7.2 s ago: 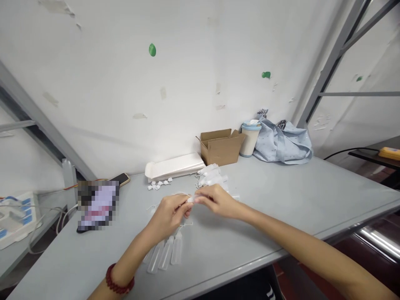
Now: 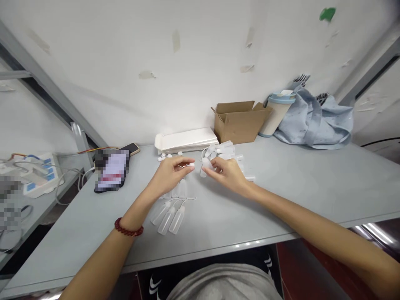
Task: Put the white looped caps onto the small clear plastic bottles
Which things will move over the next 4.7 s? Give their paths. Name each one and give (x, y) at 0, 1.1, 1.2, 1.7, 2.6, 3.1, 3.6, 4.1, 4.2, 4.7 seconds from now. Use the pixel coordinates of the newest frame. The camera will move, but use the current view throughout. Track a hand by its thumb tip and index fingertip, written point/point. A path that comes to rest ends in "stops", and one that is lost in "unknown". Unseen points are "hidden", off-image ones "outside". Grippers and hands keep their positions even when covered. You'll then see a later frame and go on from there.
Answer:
small clear plastic bottle: (207, 165) (209, 171) (209, 171) (211, 171) (212, 171) (213, 173) (213, 176) (217, 179) (217, 180) (223, 157)
white looped cap: (191, 165) (199, 173) (200, 173) (202, 171) (203, 172) (206, 176) (206, 176) (210, 181) (211, 181) (209, 176)
left hand: (195, 166)/(195, 164) (205, 174)/(202, 173) (205, 174)/(202, 172) (206, 173)/(203, 180) (206, 173)/(205, 178) (210, 178)/(199, 189) (208, 173)/(199, 191) (212, 183)/(208, 191) (213, 184)/(208, 192) (189, 161)/(190, 163)
right hand: (204, 169)/(211, 171) (208, 173)/(212, 174) (208, 173)/(213, 174) (211, 170)/(215, 173) (208, 170)/(215, 172) (210, 164)/(223, 172) (210, 174)/(209, 181) (210, 168)/(225, 178) (210, 169)/(225, 178) (222, 153)/(229, 166)

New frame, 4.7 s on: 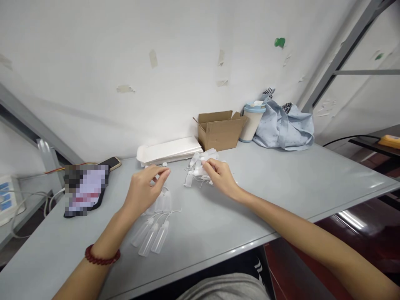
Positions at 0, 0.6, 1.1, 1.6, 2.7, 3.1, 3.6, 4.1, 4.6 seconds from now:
small clear plastic bottle: (204, 165) (196, 176) (203, 167) hidden hidden hidden hidden hidden hidden
white looped cap: (191, 186) (189, 180) (197, 170) hidden hidden hidden hidden hidden hidden
small clear plastic bottle: (160, 238) (160, 238) (160, 238) (160, 238) (160, 238) (160, 238) (154, 243) (182, 197) (183, 184)
white looped cap: hidden hidden hidden (154, 172) (157, 175) (163, 174) (164, 170) (166, 170) (177, 174)
left hand: (171, 172)/(173, 174) (182, 180)/(183, 185) (157, 173)/(158, 169) (154, 174)/(159, 172) (161, 176)/(161, 174) (167, 175)/(164, 173) (169, 174)/(167, 170) (170, 171)/(169, 167) (178, 175)/(179, 172)
right hand: (203, 162)/(211, 174) (194, 173)/(199, 182) (199, 167)/(201, 164) (208, 160)/(206, 160) (224, 180)/(234, 183) (202, 184)/(208, 190) (163, 254)/(160, 240) (180, 210)/(184, 202) (185, 192)/(193, 189)

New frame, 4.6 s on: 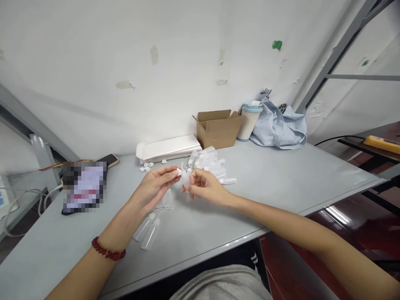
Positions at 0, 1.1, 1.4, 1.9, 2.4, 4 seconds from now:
white looped cap: (179, 171) (182, 175) (180, 176) (180, 178) (177, 175) (187, 186)
left hand: (180, 172)/(180, 169) (181, 175)/(181, 168) (183, 174)/(184, 176) (183, 175)/(184, 177) (182, 171)/(183, 184) (187, 187)/(188, 190)
right hand: (187, 188)/(195, 185) (194, 188)/(199, 181) (193, 189)/(198, 182) (192, 188)/(196, 182) (188, 179)/(187, 174) (191, 171)/(206, 179)

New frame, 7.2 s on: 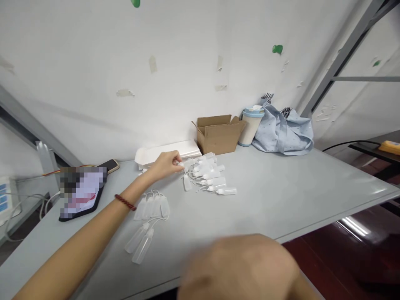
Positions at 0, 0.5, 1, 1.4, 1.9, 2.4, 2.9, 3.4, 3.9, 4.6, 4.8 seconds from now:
small clear plastic bottle: (165, 207) (165, 207) (173, 195) (182, 181) (179, 185) (177, 181) (179, 182) (181, 184) (182, 184) (182, 190) (181, 185)
white looped cap: (181, 163) (161, 164) (161, 175) (167, 181) (168, 183) (168, 181) (172, 181) (174, 185) (175, 186) (174, 189) (174, 184)
left hand: (184, 167)/(181, 165) (166, 166)/(163, 165) (162, 174)/(163, 176) (170, 182)/(172, 185) (171, 183)/(170, 192) (171, 179)/(170, 194) (173, 180)/(176, 191) (175, 183)/(172, 201) (176, 186)/(172, 200) (176, 188)/(172, 199) (173, 184)/(173, 193)
right hand: outside/(181, 296) (170, 214)/(177, 216) (174, 199)/(182, 202) (182, 185)/(185, 183) (181, 189)/(177, 184) (182, 181)/(177, 181) (183, 178)/(179, 182) (183, 181)/(179, 184) (180, 179)/(183, 189) (181, 180)/(184, 198) (179, 184)/(182, 191)

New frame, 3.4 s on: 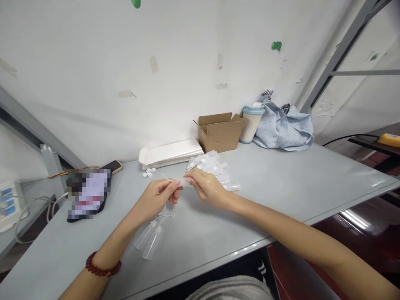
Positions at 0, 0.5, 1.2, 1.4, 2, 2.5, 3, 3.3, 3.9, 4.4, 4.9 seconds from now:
small clear plastic bottle: (186, 182) (187, 181) (188, 188) (187, 183) (183, 180) (196, 170) (194, 174) hidden hidden hidden hidden
white looped cap: (180, 182) (181, 184) (180, 187) (179, 182) (176, 179) (189, 170) (188, 175) hidden hidden hidden hidden
small clear plastic bottle: (162, 206) (162, 206) (162, 206) (162, 206) (162, 206) (162, 206) (162, 206) (162, 206) (162, 206) (165, 201) (188, 183)
white looped cap: hidden hidden hidden hidden hidden hidden hidden hidden (160, 178) (159, 178) (174, 187)
left hand: (181, 181)/(178, 198) (182, 183)/(178, 197) (182, 186)/(178, 197) (179, 181)/(179, 190) (168, 174)/(171, 178) (154, 173)/(149, 169) (161, 177)/(159, 170) (158, 182)/(155, 174) (163, 181)/(164, 181) (164, 180)/(161, 184) (182, 188)/(176, 189)
right hand: (189, 179)/(185, 181) (186, 177)/(189, 186) (186, 178)/(190, 195) (185, 181)/(187, 188) (186, 182)/(187, 180) (194, 173)/(195, 171) (194, 176)/(193, 173) (194, 179)/(191, 176) (173, 198)/(176, 200) (165, 202)/(174, 205) (189, 189)/(193, 186)

